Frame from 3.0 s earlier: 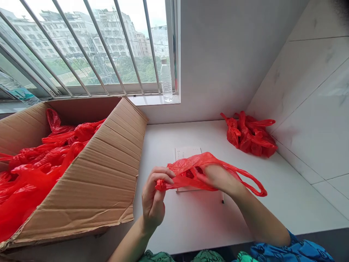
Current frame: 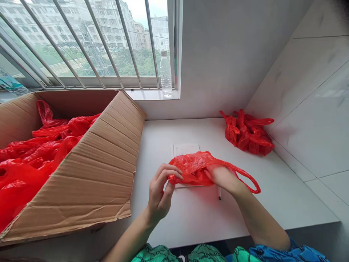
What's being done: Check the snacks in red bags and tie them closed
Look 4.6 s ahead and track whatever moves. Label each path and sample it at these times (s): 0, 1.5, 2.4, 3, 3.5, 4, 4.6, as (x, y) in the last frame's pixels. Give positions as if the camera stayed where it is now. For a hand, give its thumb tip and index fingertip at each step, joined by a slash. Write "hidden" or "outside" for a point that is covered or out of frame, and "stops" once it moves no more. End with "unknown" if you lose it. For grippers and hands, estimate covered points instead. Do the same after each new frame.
red plastic snack bag: (194, 169) (194, 166) (192, 164) (190, 166) (188, 160) (194, 166) (189, 169)
left hand: (171, 181)/(182, 183) (194, 144)/(184, 126) (191, 147)/(187, 147) (184, 140)/(184, 147) (163, 136)/(163, 139) (190, 159)/(186, 149) (191, 165)/(189, 154)
right hand: (207, 171)/(207, 175) (194, 131)/(183, 138) (193, 144)/(192, 147) (193, 152)/(186, 153) (217, 166)/(215, 171) (199, 171)/(196, 147) (191, 171)/(188, 156)

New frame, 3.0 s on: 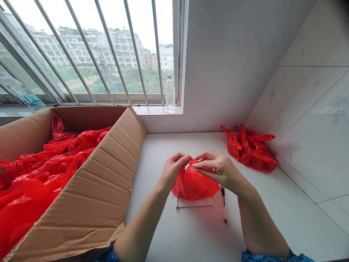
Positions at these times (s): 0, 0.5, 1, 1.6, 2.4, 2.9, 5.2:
red plastic snack bag: (195, 183) (193, 176) (199, 182) (194, 186) (194, 185) (192, 183) (77, 144)
left hand: (189, 155)/(189, 162) (168, 150)/(168, 153) (194, 175)/(190, 164) (195, 181)/(193, 169) (194, 181)/(193, 172) (193, 177)/(193, 173) (87, 132)/(81, 124)
right hand: (198, 169)/(192, 169) (223, 184)/(222, 190) (204, 188)/(200, 162) (196, 187)/(192, 171) (193, 187)/(190, 174) (193, 186)/(191, 173) (190, 197)/(195, 202)

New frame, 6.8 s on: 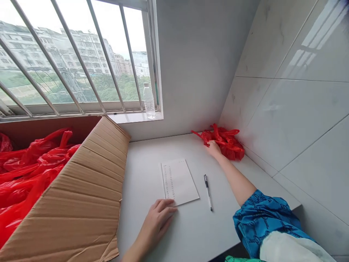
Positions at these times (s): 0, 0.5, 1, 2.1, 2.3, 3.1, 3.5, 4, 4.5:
red plastic snack bag: (208, 138) (177, 171) (173, 173) (180, 176) (181, 176) (176, 178) (184, 177) stops
left hand: (170, 215)/(178, 213) (167, 206)/(174, 199) (181, 181)/(178, 167) (163, 172)/(164, 162) (174, 178)/(180, 172) (161, 188)/(164, 187) (170, 194)/(173, 197) (185, 185)/(181, 196) (180, 195)/(177, 183)
right hand: (204, 146)/(205, 144) (189, 166)/(189, 170) (182, 179)/(180, 166) (194, 168)/(192, 168) (188, 172)/(188, 170) (183, 180)/(185, 188) (197, 190)/(199, 182) (196, 186)/(192, 180) (192, 173)/(189, 172)

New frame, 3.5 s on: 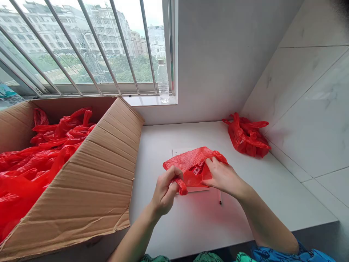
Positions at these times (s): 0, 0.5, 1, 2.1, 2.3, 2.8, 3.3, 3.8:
left hand: (177, 182)/(181, 186) (194, 173)/(189, 183) (188, 182)/(185, 170) (187, 168)/(186, 173) (187, 169)/(187, 174) (189, 180)/(190, 182) (188, 181)/(189, 180) (183, 205)/(190, 186)
right hand: (207, 180)/(209, 172) (206, 175)/(201, 169) (203, 162)/(199, 160) (197, 159)/(192, 164) (196, 163)/(193, 163) (206, 159)/(203, 159) (207, 171)/(205, 167) (219, 160)/(217, 158)

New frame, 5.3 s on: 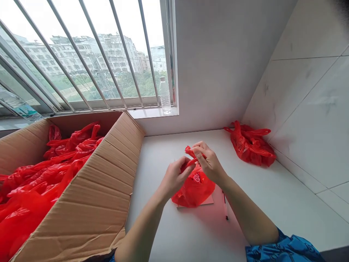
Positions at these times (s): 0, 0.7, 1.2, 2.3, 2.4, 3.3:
red plastic snack bag: (194, 186) (192, 184) (191, 185) (186, 182) (187, 183) (187, 187)
left hand: (194, 164)/(190, 171) (193, 162)/(191, 161) (185, 166)/(183, 174) (170, 161)/(171, 158) (176, 168)/(173, 161) (181, 179)/(182, 171)
right hand: (195, 150)/(188, 156) (195, 164)/(193, 163) (195, 168)/(190, 171) (209, 171)/(202, 158) (202, 177)/(197, 156) (187, 191)/(181, 174)

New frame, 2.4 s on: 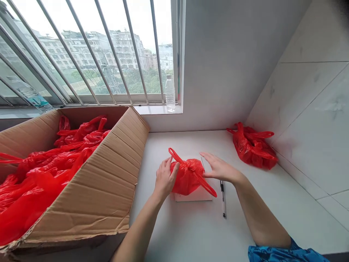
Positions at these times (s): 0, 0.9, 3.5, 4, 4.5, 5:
red plastic snack bag: (187, 177) (187, 182) outside hidden hidden hidden
red plastic snack bag: (242, 144) (242, 144) (242, 144) (242, 144) (242, 140) (208, 139)
left hand: (177, 163)/(175, 157) (181, 174)/(183, 166) (175, 212)/(176, 207) (188, 197)/(189, 201) (188, 196)/(189, 201) (186, 192)/(189, 195)
right hand: (202, 173)/(198, 152) (187, 185)/(182, 169) unknown

